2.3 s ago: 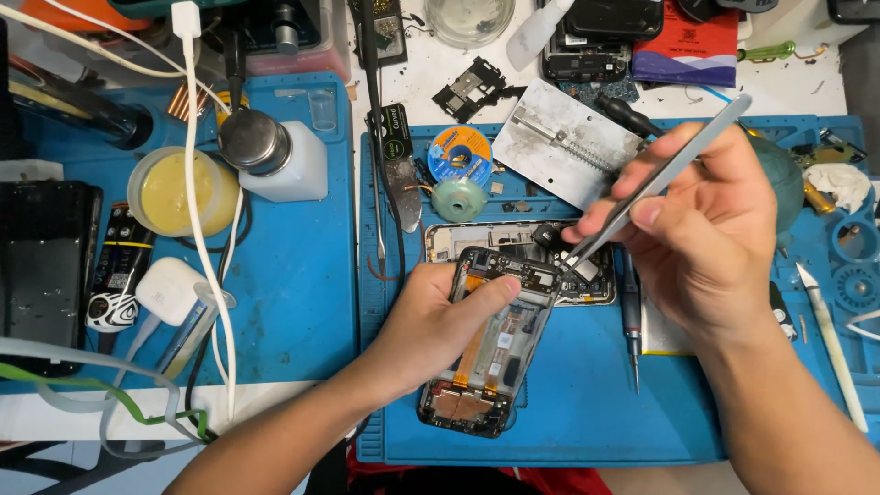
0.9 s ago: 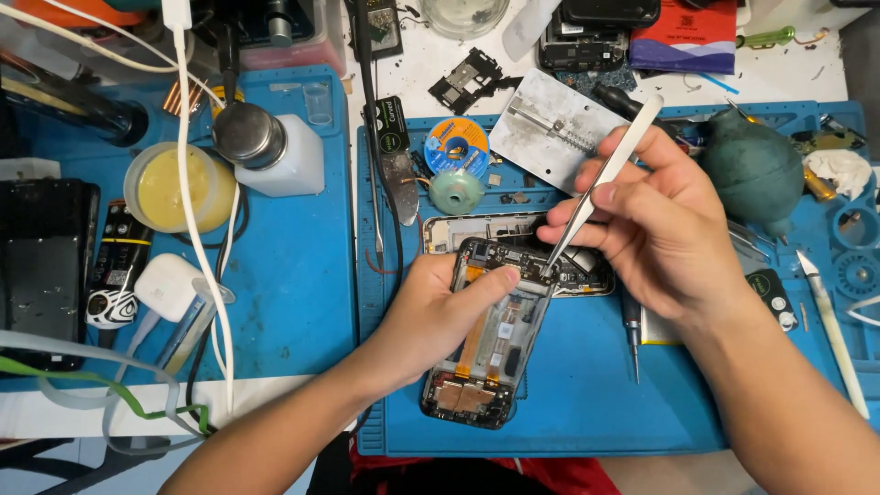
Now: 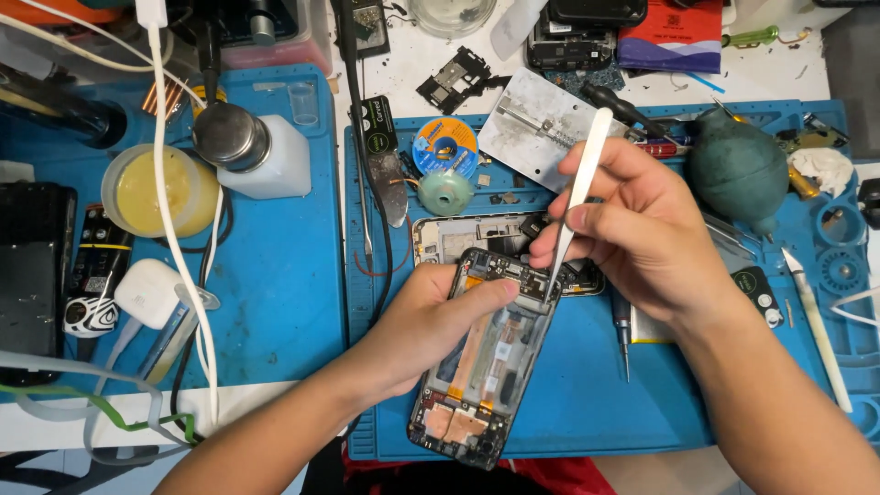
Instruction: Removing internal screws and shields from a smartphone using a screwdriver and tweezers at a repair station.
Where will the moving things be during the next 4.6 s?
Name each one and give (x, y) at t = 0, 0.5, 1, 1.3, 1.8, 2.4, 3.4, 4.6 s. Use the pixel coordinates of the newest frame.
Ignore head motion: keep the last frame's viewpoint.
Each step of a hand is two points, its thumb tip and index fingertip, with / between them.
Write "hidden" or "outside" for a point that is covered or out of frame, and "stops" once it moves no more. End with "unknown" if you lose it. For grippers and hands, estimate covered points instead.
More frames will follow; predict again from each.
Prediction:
opened smartphone frame with screen: (484, 357) (476, 374) (481, 366) (488, 362) (489, 361) (485, 361) (494, 355) (499, 350)
metal tweezers: (577, 201) (577, 221) (575, 223) (573, 223) (616, 181) (558, 245) (559, 236) (618, 201)
phone motherboard with copper shielding: (458, 429) (426, 449) (436, 443) (458, 438) (460, 434) (462, 433) (474, 427) (495, 429)
left hand: (512, 284)/(458, 309) (508, 292)/(518, 301) (508, 287)/(514, 289) (511, 284)/(522, 279) (514, 297)/(479, 321) (514, 299)/(497, 318) (503, 282)/(491, 305) (493, 265)/(509, 228)
right hand: (571, 215)/(561, 173) (580, 229)/(580, 191) (571, 248)/(557, 218) (579, 223)/(542, 199) (630, 170)/(582, 121) (530, 301)/(530, 279) (531, 284)/(516, 256) (583, 227)/(618, 196)

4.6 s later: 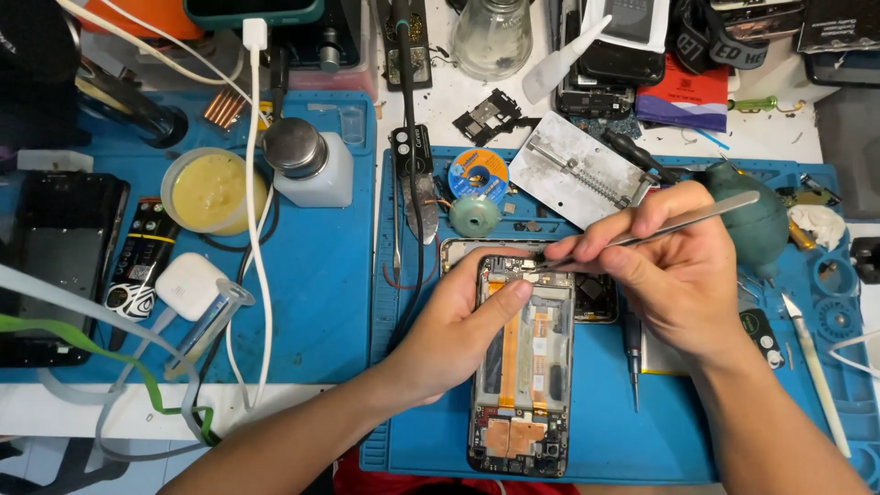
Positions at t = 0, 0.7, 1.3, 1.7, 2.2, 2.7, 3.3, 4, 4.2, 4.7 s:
opened smartphone frame with screen: (524, 364) (528, 361) (532, 362) (529, 360) (531, 349) (542, 339) (551, 334) (530, 283) stops
metal tweezers: (643, 234) (659, 234) (650, 228) (651, 211) (597, 247) (588, 248) (588, 227) (590, 222) (595, 219) (627, 212)
phone motherboard with copper shielding: (517, 440) (528, 440) (531, 440) (517, 435) (516, 417) (521, 405) (538, 408) (543, 357) stops
left hand: (524, 283)/(537, 252) (542, 325)/(541, 253) (544, 333)/(547, 259) (544, 329)/(556, 262) (546, 320)/(548, 262) (544, 308)/(550, 261) (520, 285)/(548, 273) (487, 251)/(510, 231) (485, 252)/(506, 226) (491, 255)/(510, 232)
right hand: (610, 255)/(643, 229) (616, 253)/(648, 238) (607, 248)/(638, 223) (655, 206)/(629, 186) (562, 284)/(562, 258) (564, 282)/(553, 265) (576, 254)/(557, 245) (566, 269)/(566, 223) (579, 255)/(575, 216) (577, 244)/(605, 201)

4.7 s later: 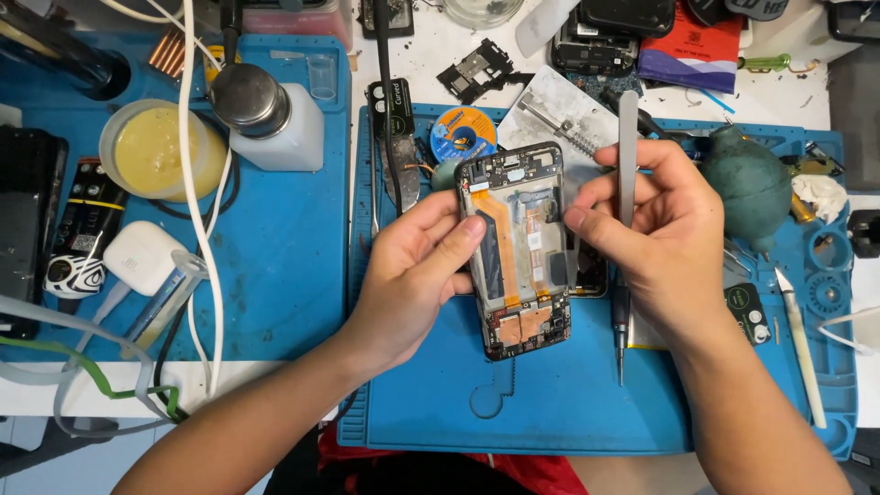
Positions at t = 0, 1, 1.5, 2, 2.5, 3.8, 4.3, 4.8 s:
opened smartphone frame with screen: (516, 252) (496, 297) (502, 294) (504, 316) (500, 326) (508, 256) (493, 228) (475, 196)
metal tweezers: (627, 179) (599, 226) (603, 241) (647, 198) (596, 219) (646, 145) (623, 177) (631, 165)
phone motherboard with copper shielding: (527, 327) (473, 377) (487, 368) (475, 390) (468, 402) (506, 337) (511, 307) (519, 272)
left hand: (476, 225)/(499, 199) (501, 253)/(455, 156) (535, 312)/(508, 295) (515, 296)/(491, 309) (493, 294)/(470, 313) (495, 237)/(518, 209) (502, 271)/(488, 184) (494, 247)/(485, 176)
right hand: (570, 214)/(603, 166) (566, 275)/(591, 213) (553, 281)/(576, 217) (593, 234)/(600, 199) (551, 271)/(564, 228) (651, 166)/(645, 150) (629, 205)/(641, 177) (543, 290)/(541, 237)

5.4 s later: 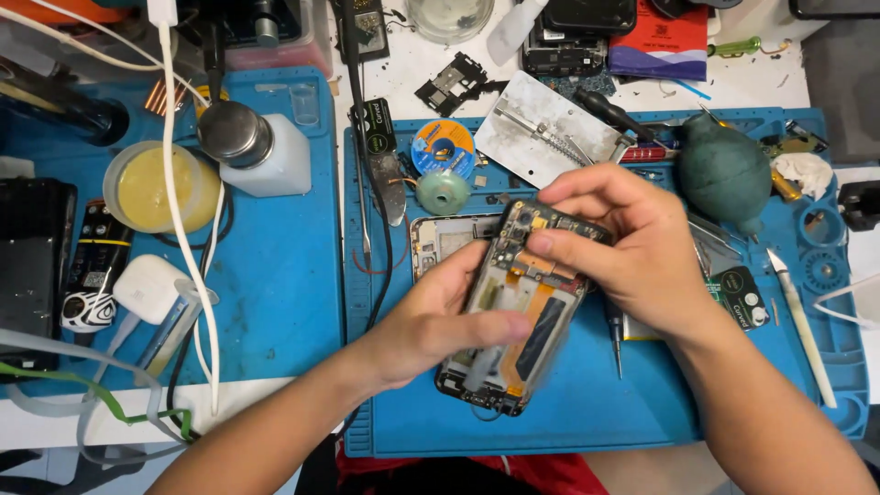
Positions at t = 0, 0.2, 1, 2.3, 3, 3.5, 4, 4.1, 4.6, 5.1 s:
opened smartphone frame with screen: (523, 305) (512, 295) (485, 276) (480, 272) (492, 288) stops
metal tweezers: (591, 154) (591, 154) (591, 154) (591, 154) (591, 154) (617, 188) (634, 141) (682, 130) (602, 230) (597, 227)
phone motherboard with copper shielding: (554, 247) (526, 241) (487, 221) (478, 214) (499, 229) (487, 221) stops
left hand: (518, 326)/(531, 264) (519, 296)/(527, 252) (495, 268)/(500, 218) (484, 266)/(492, 214) (488, 264)/(513, 229) (480, 258)/(491, 219) (481, 256)/(495, 212) stops
right hand: (536, 243)/(544, 201) (541, 238)/(548, 209) (512, 256)/(519, 240) (510, 272)/(507, 258) (506, 265)/(492, 252) (634, 161)/(648, 163) (643, 164)/(647, 150) (667, 159)/(681, 149) (589, 252)/(621, 222) (586, 249)/(624, 215)

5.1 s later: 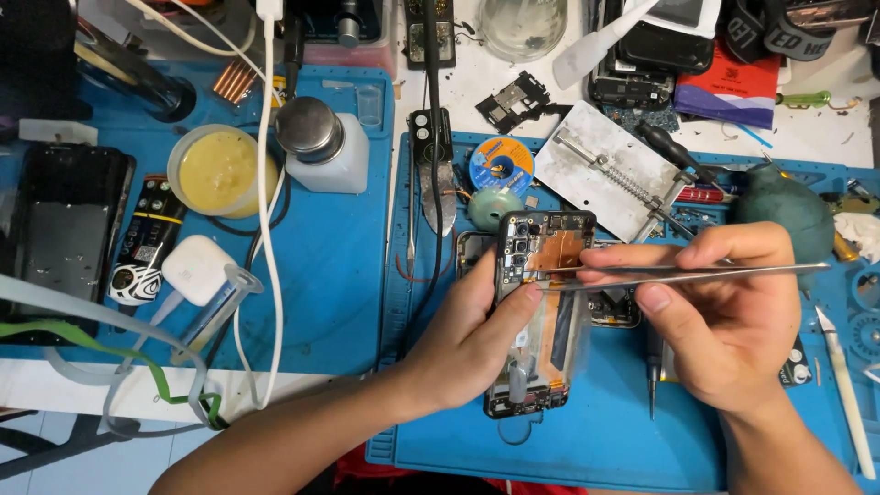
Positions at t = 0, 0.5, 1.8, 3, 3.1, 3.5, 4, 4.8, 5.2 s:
opened smartphone frame with screen: (539, 313) (538, 312) (548, 315) (540, 298) (538, 297) (537, 287) (524, 266) (587, 283) (597, 291)
metal tweezers: (682, 276) (668, 297) (673, 273) (596, 328) (594, 334) (617, 293) (627, 286) hidden hidden
phone motherboard with copper shielding: (549, 250) (543, 250) (558, 252) (543, 234) (538, 233) (533, 221) (510, 202) hidden hidden
left hand: (536, 283)/(558, 242) (541, 288)/(562, 244) (546, 282)/(575, 249) (545, 281)/(563, 235) (544, 282)/(552, 241) (537, 302)/(538, 251) (541, 298)/(521, 222) (577, 347)/(552, 229) (578, 343)/(553, 235)
right hand: (650, 291)/(696, 263) (623, 305)/(658, 292) (643, 298)/(653, 271) (520, 378)/(554, 296) (540, 315)/(559, 292) (584, 280)/(584, 286) (568, 281)/(605, 242) (577, 310)/(546, 265) (578, 307)/(550, 251)

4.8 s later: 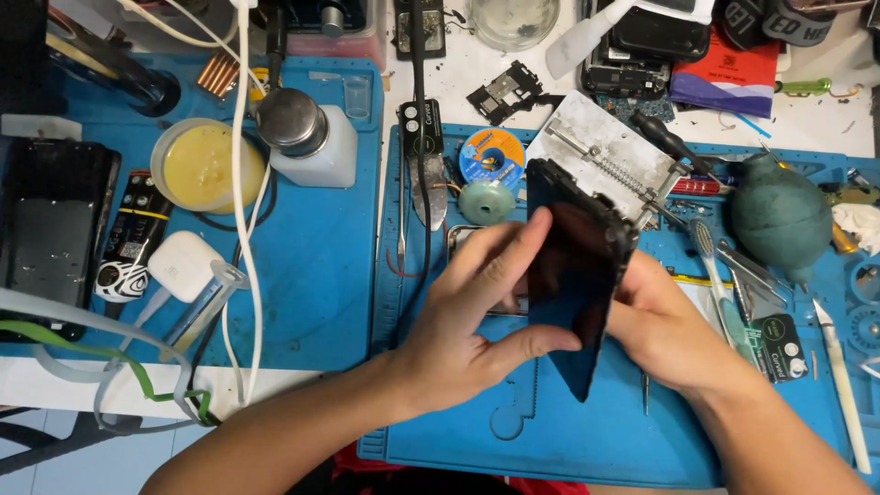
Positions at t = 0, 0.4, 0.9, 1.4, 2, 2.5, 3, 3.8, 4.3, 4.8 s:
opened smartphone frame with screen: (577, 275) (588, 284) (570, 288) (487, 274) (497, 289) (502, 296) (500, 295) (502, 295) (503, 299) (446, 250)
metal tweezers: hidden hidden hidden (627, 257) (762, 210) (758, 207) (746, 208) (738, 220) (730, 204) (750, 194)
phone motherboard with copper shielding: hidden hidden hidden (565, 256) (637, 252) (645, 238) (641, 244) (641, 243) (639, 242) (640, 229)
left hand: (566, 340)/(539, 220) (568, 336)/(541, 226) (581, 405)/(539, 210) (498, 306)/(517, 222) (493, 324)/(555, 242) (519, 311)/(563, 245) (520, 310)/(563, 246) (519, 306)/(568, 246) (524, 319)/(571, 247) (451, 263)/(503, 187)
right hand: (568, 303)/(538, 257) (569, 299)/(541, 243) (558, 301)/(539, 226) (569, 269)/(615, 272) (640, 256)/(726, 235) (639, 247)/(733, 224) (629, 247)/(718, 227) (629, 245)/(716, 226) (629, 249)/(705, 223) (665, 234)/(727, 217)

